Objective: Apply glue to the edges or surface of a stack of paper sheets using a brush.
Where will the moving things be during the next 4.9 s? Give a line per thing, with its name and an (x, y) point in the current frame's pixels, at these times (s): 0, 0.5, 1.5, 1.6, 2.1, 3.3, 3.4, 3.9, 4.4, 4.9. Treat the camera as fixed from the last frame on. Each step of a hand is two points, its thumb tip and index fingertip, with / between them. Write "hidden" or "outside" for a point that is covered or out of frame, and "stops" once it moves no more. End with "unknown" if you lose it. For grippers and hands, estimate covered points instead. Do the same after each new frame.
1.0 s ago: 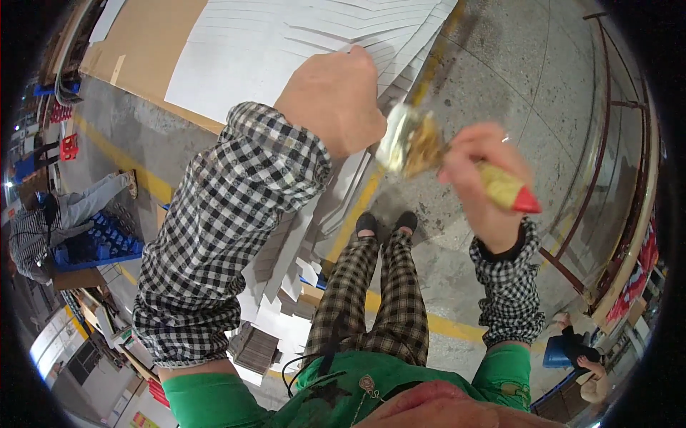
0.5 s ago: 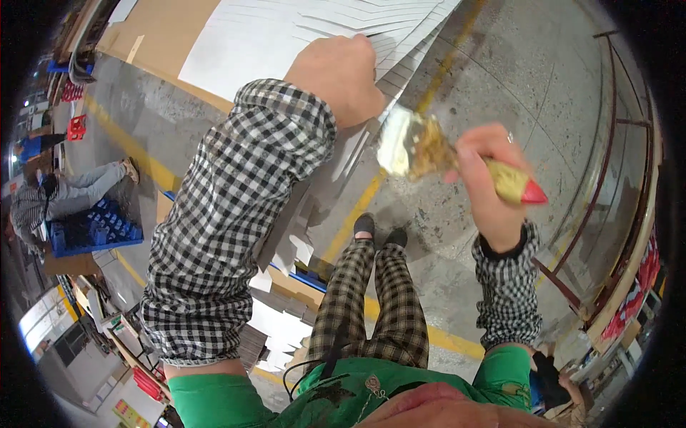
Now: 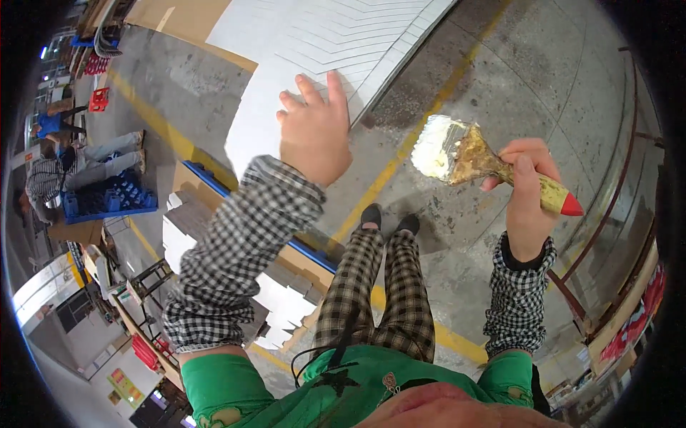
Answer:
glue brush with yellow, red-tipped handle: (493, 165) (494, 144) (472, 155) (452, 150) (442, 173) (490, 118) (539, 92) hidden hidden hidden
left hand: (326, 129)/(318, 73) (348, 124)/(348, 70) (362, 126)/(364, 106) (360, 124)/(363, 106) (363, 127)/(363, 107) (360, 120)/(366, 66) (360, 108)/(369, 52) (356, 66)/(335, 74) outside outside
right hand: (516, 156)/(505, 163) (513, 130)/(504, 140) (468, 139)/(472, 147) (464, 137)/(466, 145) (445, 165)/(446, 172) (494, 104)/(496, 115) (548, 74)/(547, 87) unknown

